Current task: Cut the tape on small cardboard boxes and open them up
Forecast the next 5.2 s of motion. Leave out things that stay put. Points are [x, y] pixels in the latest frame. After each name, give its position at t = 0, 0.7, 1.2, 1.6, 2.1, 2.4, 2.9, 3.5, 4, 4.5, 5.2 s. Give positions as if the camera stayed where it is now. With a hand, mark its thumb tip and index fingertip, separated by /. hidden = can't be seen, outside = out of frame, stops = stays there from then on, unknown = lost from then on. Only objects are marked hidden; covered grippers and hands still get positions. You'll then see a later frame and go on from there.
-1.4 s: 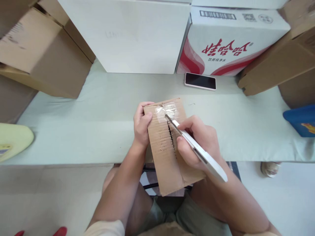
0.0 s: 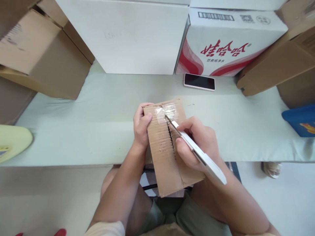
white utility knife: [196, 150] [196, 149] [197, 150] [198, 150] [198, 151] [203, 153] [204, 154] [205, 152] stops
right hand: [180, 140]/[180, 135] [180, 138]/[181, 136] [180, 139]/[182, 136] [181, 139]/[185, 137] [181, 138]/[186, 138] [183, 140]/[189, 141] [183, 141]/[192, 143] [184, 141]/[191, 139] stops

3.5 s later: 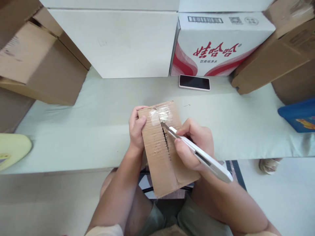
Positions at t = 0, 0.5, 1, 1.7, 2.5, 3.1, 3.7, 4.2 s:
white utility knife: [197, 152] [198, 152] [198, 152] [199, 150] [200, 146] [205, 125] [208, 138] [213, 141]
small taped cardboard box: [167, 150] [167, 150] [167, 150] [167, 150] [168, 150] [169, 148] [154, 135] [167, 125]
left hand: [147, 114]/[148, 112] [146, 114]/[147, 112] [146, 114]/[148, 112] [146, 115]/[147, 112] [146, 114]/[148, 112] [144, 114]/[144, 111] [117, 110]/[112, 103] [132, 108]/[133, 101]
right hand: [177, 142]/[184, 140] [176, 142]/[184, 141] [176, 141]/[183, 140] [177, 140]/[183, 140] [179, 138]/[185, 138] [193, 117]/[199, 115] [199, 138]/[200, 130] [200, 141]/[199, 126]

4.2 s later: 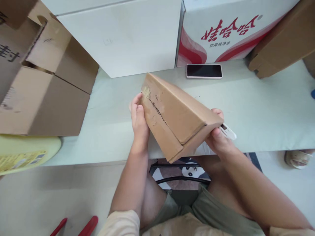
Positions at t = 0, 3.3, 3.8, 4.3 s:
white utility knife: [227, 132] hidden [279, 136] [214, 129]
small taped cardboard box: [176, 118] [221, 99] [223, 91] [160, 103]
left hand: [140, 103]/[141, 96] [200, 127]/[206, 97] [190, 114]/[183, 90] [128, 106]/[139, 85]

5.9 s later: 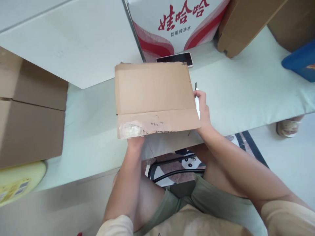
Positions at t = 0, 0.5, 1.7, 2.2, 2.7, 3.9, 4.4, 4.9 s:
white utility knife: [197, 105] [203, 106] [210, 111] [210, 105] [211, 98] [214, 114] [282, 74] outside
small taped cardboard box: [157, 100] [161, 92] [170, 142] [161, 128] [151, 115] [143, 90] [223, 38] outside
right hand: [182, 104]/[189, 96] [179, 110]/[196, 94] [187, 107]/[187, 96] unknown

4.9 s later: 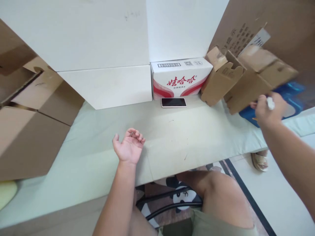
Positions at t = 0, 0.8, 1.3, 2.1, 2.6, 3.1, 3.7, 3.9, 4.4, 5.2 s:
white utility knife: [270, 103] [82, 135] [15, 156] [191, 161] [217, 172] [193, 176] [164, 171] [174, 171] [168, 173] [153, 148]
small cardboard box with torn patch: [30, 141] [30, 141] [35, 146] [164, 158] [166, 167] [145, 163] [140, 135] [147, 126] [143, 141] [160, 157]
left hand: [114, 131]/[132, 132] [49, 165]/[65, 166] outside [123, 143]/[122, 133] [135, 140]/[134, 137] [111, 140]/[113, 142] [88, 146]/[121, 141] [104, 145]/[126, 148] [111, 141]/[109, 125] [130, 142]/[135, 135]
right hand: [258, 98]/[257, 98] [82, 142]/[70, 144] [28, 152]/[21, 157] [175, 164]/[172, 157] [199, 165]/[189, 155] [180, 173]/[174, 163] [153, 169]/[149, 152] [158, 162]/[151, 158] [156, 170]/[152, 174] [131, 138]/[144, 140]

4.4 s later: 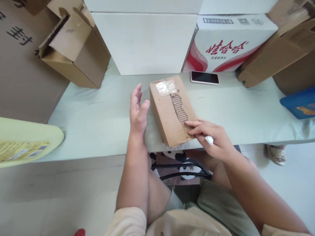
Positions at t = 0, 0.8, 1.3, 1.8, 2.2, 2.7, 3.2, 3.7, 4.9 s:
white utility knife: [209, 139] [208, 109] [199, 108] [207, 110] [223, 117] [211, 149] [234, 145] [257, 146] [259, 125]
small cardboard box with torn patch: [173, 110] [179, 130] [176, 131] [178, 130] [178, 129] [183, 128] [209, 120] [218, 119] [216, 132]
left hand: [150, 101]/[143, 86] [164, 107]/[169, 101] [165, 106]/[171, 102] [164, 106]/[170, 101] [162, 107]/[170, 101] [173, 113]/[179, 116] [199, 113]/[198, 113] [200, 113]/[202, 111] [218, 135]/[222, 137]
right hand: [194, 135]/[188, 138] [180, 96]/[188, 103] [176, 100]/[176, 100] [180, 106]/[180, 112] [191, 107]/[189, 114] [189, 151]/[188, 141] [216, 159]/[211, 137] [251, 153]/[228, 138] [243, 105]/[228, 102]

